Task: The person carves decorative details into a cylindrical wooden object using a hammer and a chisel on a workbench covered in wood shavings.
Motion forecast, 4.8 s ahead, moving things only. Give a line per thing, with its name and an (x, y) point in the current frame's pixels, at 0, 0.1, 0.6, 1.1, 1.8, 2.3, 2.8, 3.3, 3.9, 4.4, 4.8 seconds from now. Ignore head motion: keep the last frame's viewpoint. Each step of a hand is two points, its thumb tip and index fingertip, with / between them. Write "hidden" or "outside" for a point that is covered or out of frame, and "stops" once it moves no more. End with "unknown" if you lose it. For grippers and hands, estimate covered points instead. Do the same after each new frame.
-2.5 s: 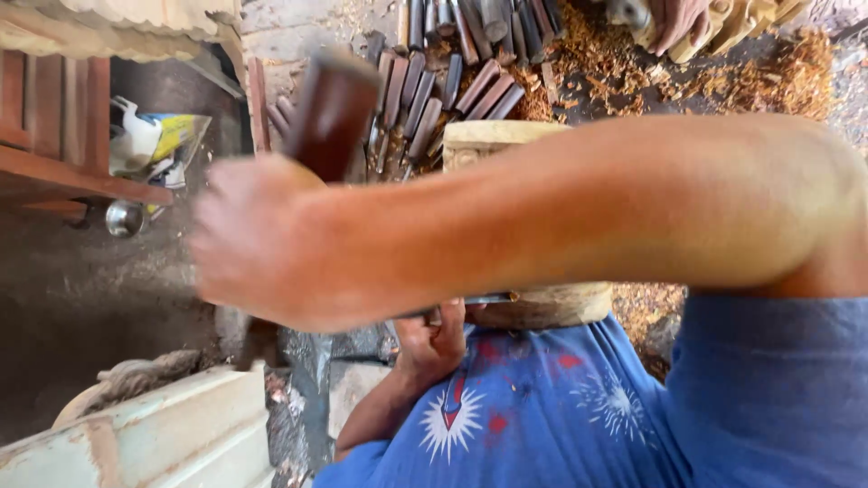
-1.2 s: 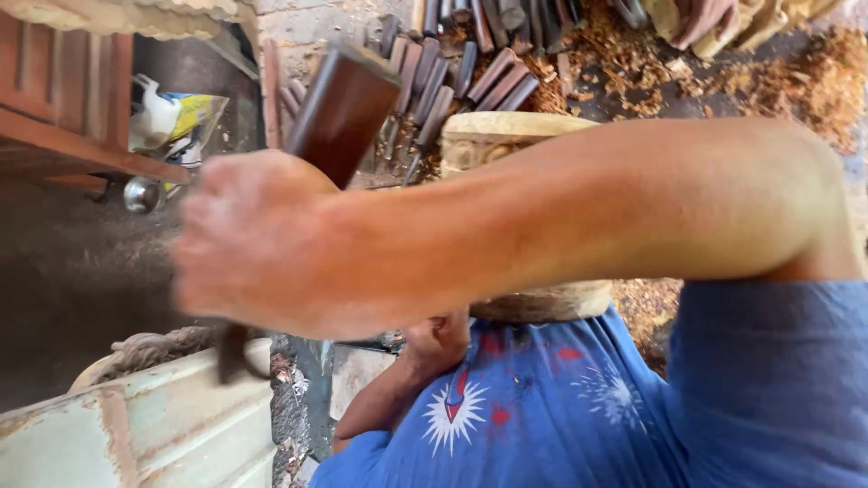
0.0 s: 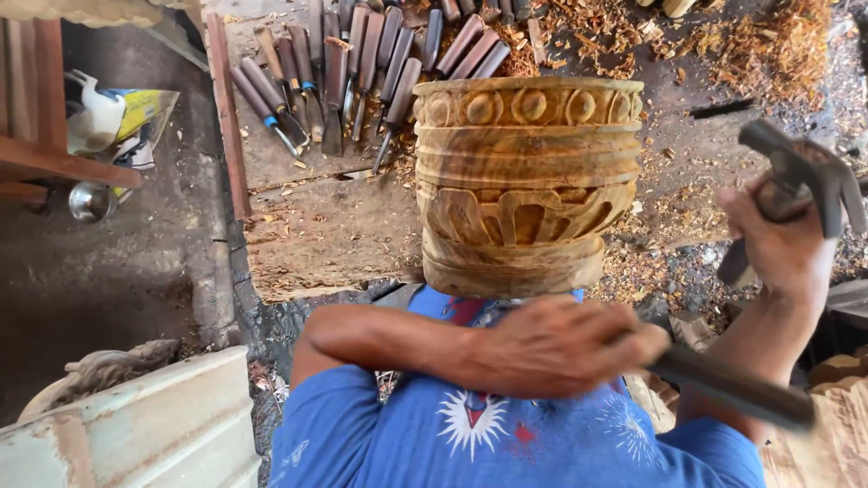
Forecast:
claw hammer with dark wooden handle: (776, 206) (787, 223) (850, 298) (827, 324) hidden hidden (825, 275) (701, 214) (626, 201) (625, 206) (646, 207)
black-handled chisel: (678, 363) (703, 368) (689, 301) (699, 270) (705, 264) (709, 269) (687, 268) (680, 362) (360, 113) (388, 109) (392, 105)
left hand: (622, 366)/(658, 335) (661, 357)/(695, 333) (663, 312)/(682, 268) (682, 296)/(688, 237) (670, 292)/(683, 230) (681, 299)/(699, 234) (676, 298)/(686, 234) (652, 359)/(685, 332) (365, 139)/(379, 142) (390, 134)/(403, 120) (396, 132)/(414, 136)
right hand: (732, 195)/(752, 188) (741, 210)/(762, 212) (808, 290)/(812, 307) (810, 295)/(805, 312) (791, 272)/(793, 285) (789, 274)/(799, 283) (769, 262)/(785, 268) (677, 202)/(693, 205) (609, 198)/(617, 195) (605, 201)/(615, 191) (624, 198)/(650, 184)

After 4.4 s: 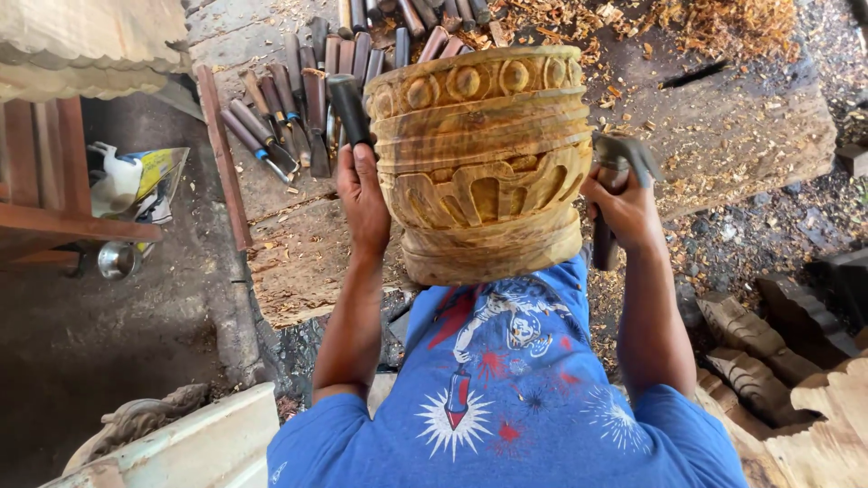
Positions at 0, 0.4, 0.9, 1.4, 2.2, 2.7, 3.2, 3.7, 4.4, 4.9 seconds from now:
carved cylindrical wooden piece: (483, 165) (484, 165) (484, 178) (463, 147) (489, 136) (484, 130) (471, 139) (480, 148) (470, 154) (452, 143)
claw hammer with dark wooden handle: (612, 190) (637, 189) (621, 193) stops
black-handled chisel: (357, 129) (361, 124) (358, 148) (332, 115) (339, 70) (335, 77) (338, 101) (335, 110) (333, 120) (314, 123)
left hand: (360, 150)/(374, 137) (367, 149)/(387, 150) (369, 169)/(375, 153) (352, 135)/(353, 126) (364, 94)/(357, 88) (362, 105)/(353, 89) (360, 125)/(354, 109) (361, 131)/(358, 123) (360, 138)/(350, 121) (344, 138)/(327, 117)
right hand: (584, 186)/(592, 175) (607, 182)/(631, 165) (617, 169)/(593, 145) (513, 264)/(568, 159) (525, 280)/(593, 156) (524, 279)/(590, 158) (521, 235)/(576, 159) (594, 175)/(545, 157) (551, 265)/(596, 180) (468, 484)/(450, 476)

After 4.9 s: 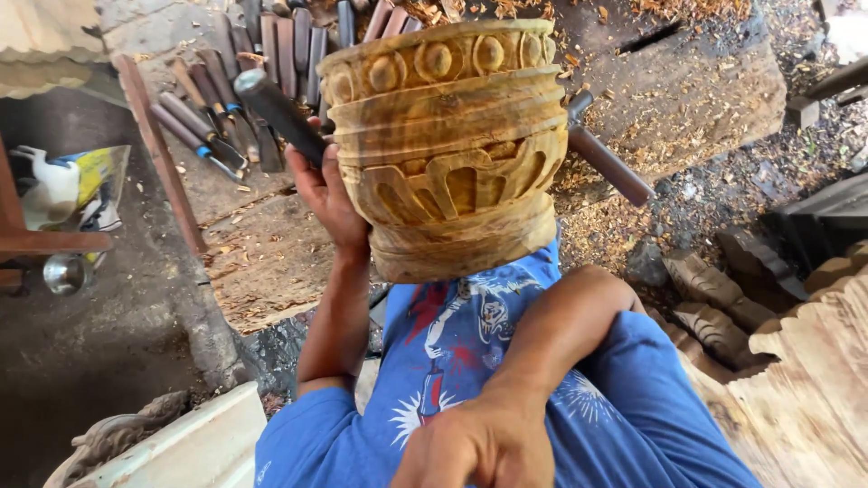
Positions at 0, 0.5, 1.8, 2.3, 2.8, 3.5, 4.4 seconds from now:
carved cylindrical wooden piece: (449, 149) (455, 159) (437, 162) (449, 172) (446, 171) (386, 158) (395, 157)
black-handled chisel: (298, 133) (308, 135) (298, 133) (302, 134) (311, 130) hidden (244, 118)
left hand: (332, 147)/(312, 124) (341, 150)/(326, 126) (329, 153)/(327, 137) (329, 146)/(330, 136) (341, 152)/(342, 146) (317, 173)/(339, 151) (315, 147)/(346, 134)
right hand: outside outside/(517, 473) (553, 235)/(538, 204) (569, 195)/(548, 194) (567, 196)/(557, 196) (467, 261)/(496, 141) (457, 250)/(521, 149)

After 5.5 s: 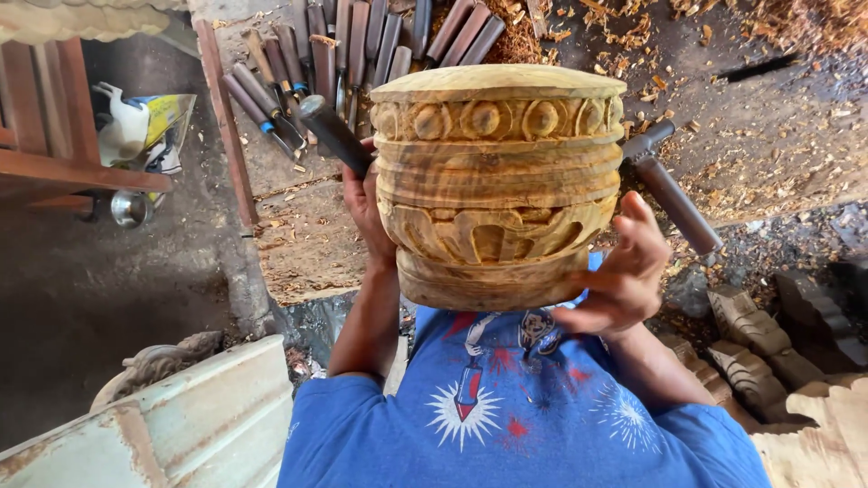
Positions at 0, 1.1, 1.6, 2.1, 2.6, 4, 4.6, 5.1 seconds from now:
carved cylindrical wooden piece: (496, 187) (528, 179) (502, 198) (484, 161) (524, 156) (517, 176) (514, 168) (514, 168)
claw hammer with dark wooden handle: (670, 197) (670, 197) (670, 197) (670, 197) (670, 197) (670, 197) (667, 181) (754, 281)
black-handled chisel: (347, 146) (384, 128) (323, 105) (341, 79) (363, 81) stops
chisel with grey-brown wooden handle: (399, 65) (399, 65) (399, 65) (399, 65) (399, 65) (314, 36) (688, 371) (711, 270)
left hand: (375, 164)/(375, 143) (405, 149)/(404, 128) (340, 114)/(318, 104) (351, 95)/(329, 81) (396, 109)/(375, 106) (332, 40)/(305, 37) (675, 400)/(692, 363) (730, 312)/(738, 258)
right hand: (551, 310)/(570, 271) (526, 308)/(540, 269) (530, 158)/(534, 73) (558, 146)/(577, 68) (618, 164)/(653, 102) (584, 134)/(594, 56) (639, 175)/(670, 162) (731, 263)/(744, 254)

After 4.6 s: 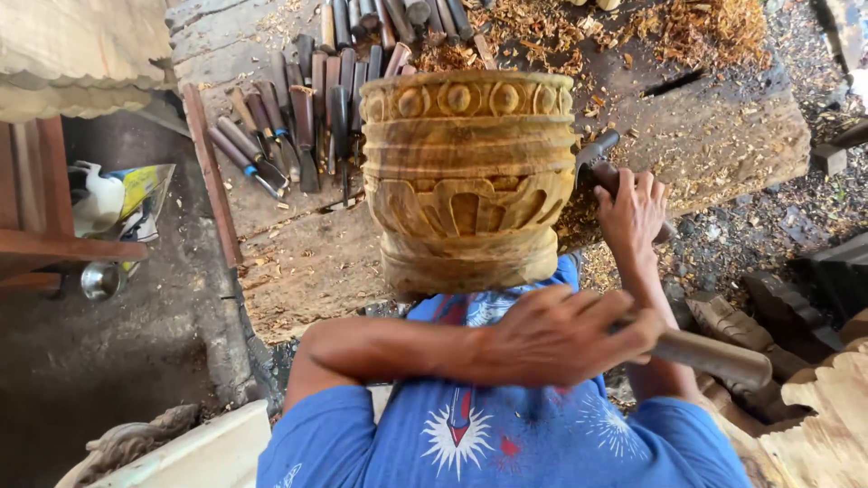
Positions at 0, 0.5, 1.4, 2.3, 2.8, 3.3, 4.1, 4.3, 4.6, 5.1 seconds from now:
claw hammer with dark wooden handle: (621, 190) (707, 267) (793, 278) (781, 288) (829, 305) (805, 304) (740, 320) (728, 321) (709, 309) (707, 274)
chisel with grey-brown wooden handle: (651, 339) (661, 252) (665, 245) (672, 251) (657, 258) (653, 261) (640, 274) (642, 272) (619, 283) (657, 301)
left hand: (639, 361)/(648, 324) (679, 283)/(678, 235) (680, 275)/(683, 215) (684, 282)/(688, 225) (672, 286)/(676, 230) (672, 295)/(670, 239) (667, 299)/(665, 242) (670, 305)/(663, 248) (647, 321)/(635, 270) (664, 315)/(673, 284)
right hand: (597, 188)/(622, 174) (685, 253)/(695, 244) (746, 249)/(764, 260) (728, 267)/(777, 266) (783, 269)/(830, 280) (776, 275)/(813, 280) (716, 287)/(755, 283) (698, 280)/(735, 277) (670, 282)/(689, 269) (664, 267)/(678, 263)

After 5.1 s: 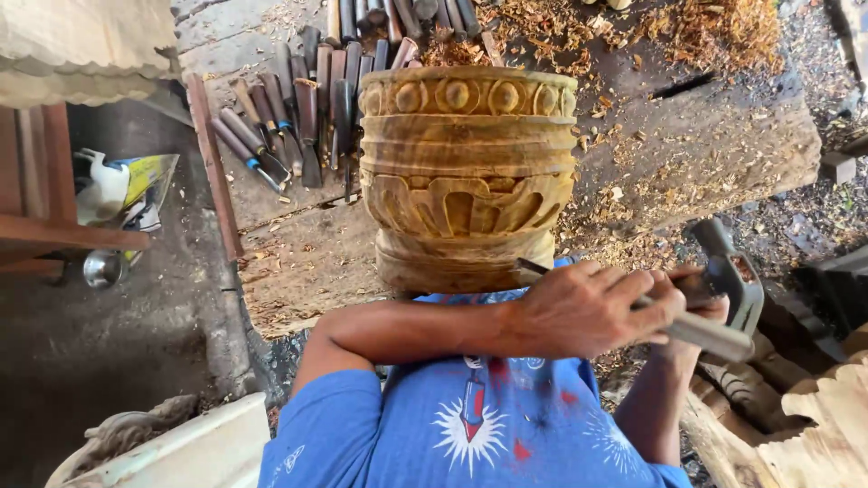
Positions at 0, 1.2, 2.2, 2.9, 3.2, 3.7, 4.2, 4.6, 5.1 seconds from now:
claw hammer with dark wooden handle: (705, 287) (747, 317) (836, 338) (751, 317) (827, 360) (752, 338) (800, 339) (730, 345) (716, 345)
chisel with grey-brown wooden handle: (651, 314) (634, 273) (635, 286) (640, 325) (650, 300) (630, 296) (625, 305) (627, 303) (604, 298)
left hand: (657, 330)/(666, 299) (653, 305)/(635, 251) (645, 322)/(635, 264) (651, 364)/(666, 312) (653, 336)/(662, 279) (646, 325)/(648, 271) (641, 343)/(640, 287) (640, 341)/(636, 281) (629, 343)/(619, 285)
right hand: (661, 279)/(676, 276) (757, 281)/(774, 289) (772, 281)/(792, 294) (702, 291)/(722, 294) (774, 322)/(817, 331) (764, 302)/(782, 312) (809, 324)/(817, 337) (700, 302)/(724, 308) (681, 297)/(698, 303)

